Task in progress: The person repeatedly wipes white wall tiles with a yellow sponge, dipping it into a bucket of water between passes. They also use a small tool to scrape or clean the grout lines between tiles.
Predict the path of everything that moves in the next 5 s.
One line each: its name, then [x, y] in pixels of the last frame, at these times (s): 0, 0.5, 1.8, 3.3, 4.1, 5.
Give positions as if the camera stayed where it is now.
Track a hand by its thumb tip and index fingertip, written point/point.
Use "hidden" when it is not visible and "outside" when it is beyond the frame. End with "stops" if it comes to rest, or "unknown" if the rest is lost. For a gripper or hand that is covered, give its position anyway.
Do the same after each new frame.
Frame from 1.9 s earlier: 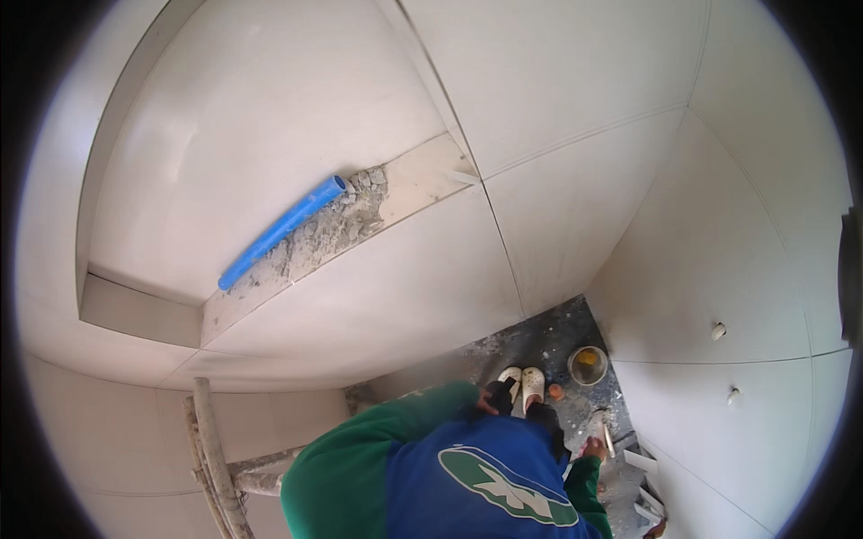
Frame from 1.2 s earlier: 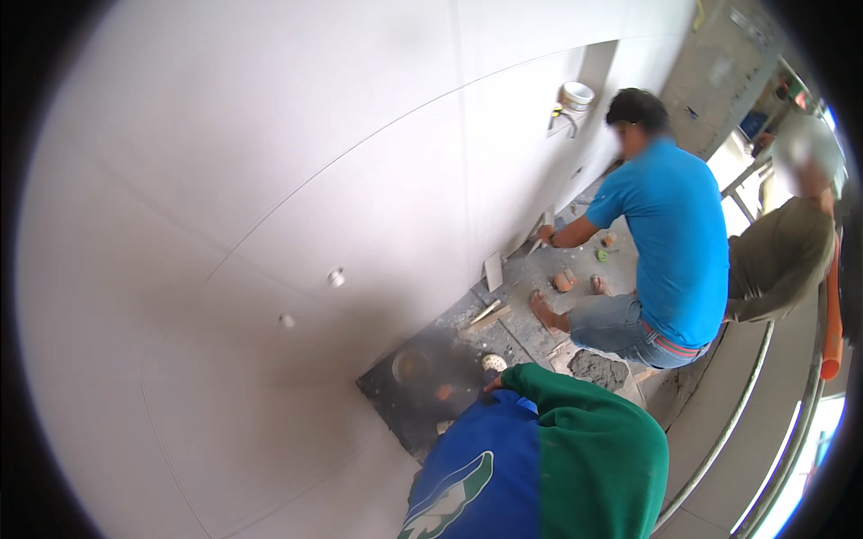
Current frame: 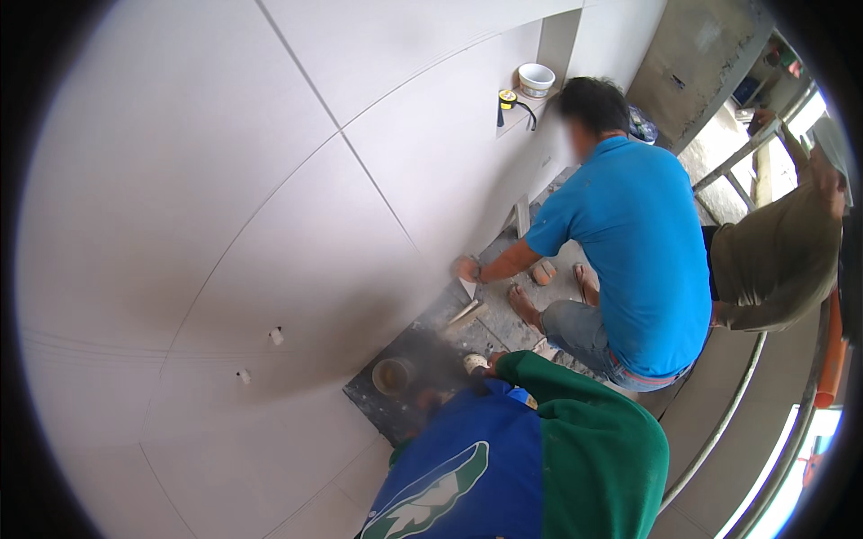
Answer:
black smartphone: [499, 117] hidden hidden [491, 124] hidden [456, 367]
yellow tape measure with black strap: [507, 98] [507, 98] [507, 98] [507, 98] [507, 98] [522, 88]
left hand: [423, 421]/[419, 420] [419, 431]/[415, 434] [424, 433]/[423, 436] [431, 363]/[425, 351] [448, 340]/[433, 330] [419, 363]/[431, 365]
right hand: [478, 375]/[488, 368] [471, 361]/[471, 352] [454, 355]/[454, 346] [490, 131]/[491, 118] [460, 329]/[464, 323] [508, 103]/[519, 89]

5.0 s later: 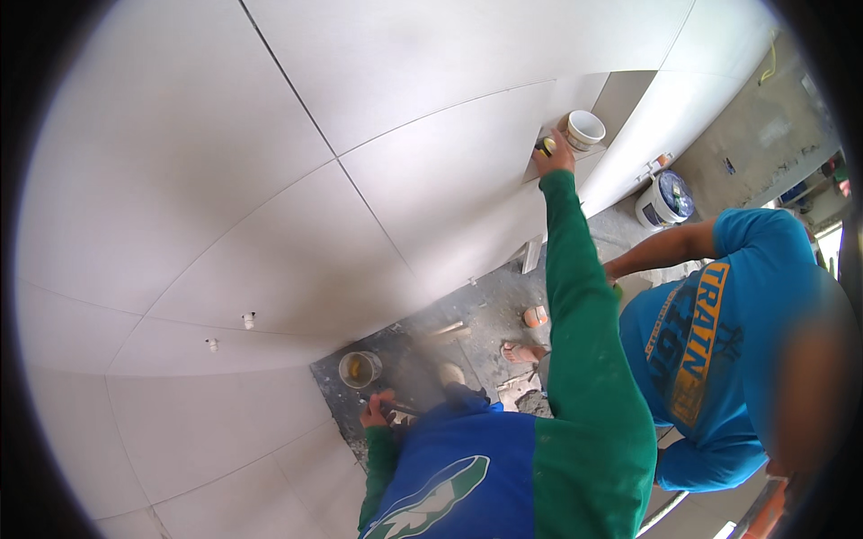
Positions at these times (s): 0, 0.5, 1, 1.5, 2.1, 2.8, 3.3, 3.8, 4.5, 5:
black smartphone: [401, 410] [347, 411] [329, 488] [306, 504] [302, 512] [313, 515] [309, 522] [305, 526] [307, 526] [314, 522]
yellow tape measure with black strap: [546, 146] [482, 296] [348, 387] outside outside outside outside outside outside [255, 500]
left hand: [369, 393]/[381, 396] [325, 415]/[337, 413] [314, 486]/[321, 484] [299, 504]/[304, 503] [298, 512]/[301, 510] [309, 513]/[311, 516] [306, 521]/[308, 522] [303, 524]/[302, 526] [307, 524]/[306, 527] [315, 518]/[309, 524]
right hand: [533, 148]/[550, 134] [474, 293]/[475, 296] [338, 403]/[343, 398] outside outside unknown

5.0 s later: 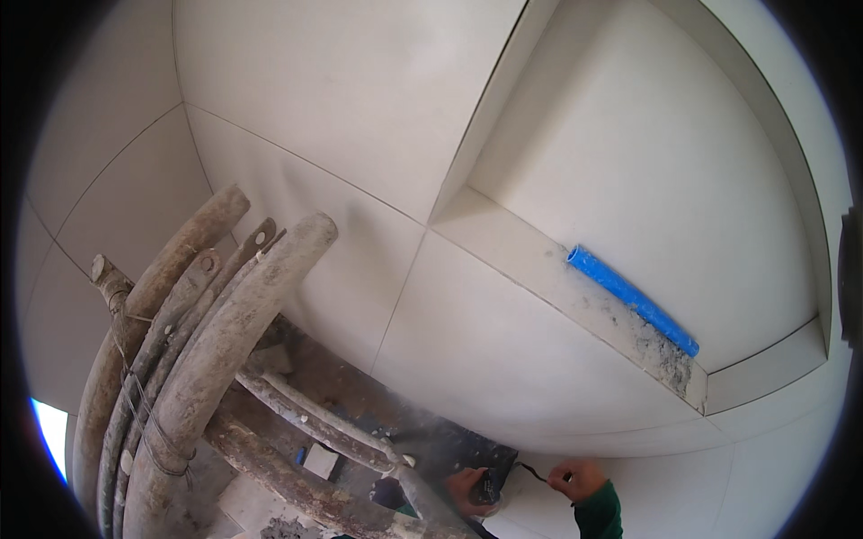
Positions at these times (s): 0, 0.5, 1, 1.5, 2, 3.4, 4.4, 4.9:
black smartphone: [488, 485] [468, 469] [552, 451] [718, 375] [674, 246] [590, 200] [587, 206] [580, 219]
left hand: [495, 506]/[488, 469] [483, 475]/[471, 448] [507, 411]/[538, 399] [533, 132]/[503, 143] [485, 78]/[437, 94] [431, 109]/[414, 124] [438, 136]/[414, 135] [409, 141]/[379, 148]
right hand: [546, 485]/[550, 481] [482, 524]/[485, 530] [475, 512]/[477, 514] [474, 515]/[474, 515] [480, 509]/[480, 513] [476, 506]/[475, 512] stops

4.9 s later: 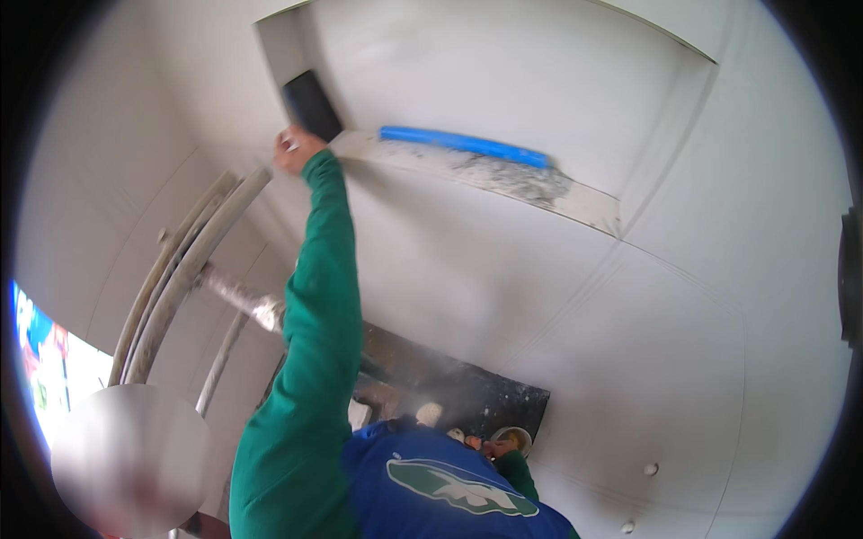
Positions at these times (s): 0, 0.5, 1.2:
left hand: [298, 120]/[290, 129] [516, 302]/[519, 287] [488, 400]/[493, 388]
right hand: [486, 443]/[487, 450] [476, 468]/[477, 464] [489, 459]/[492, 454]

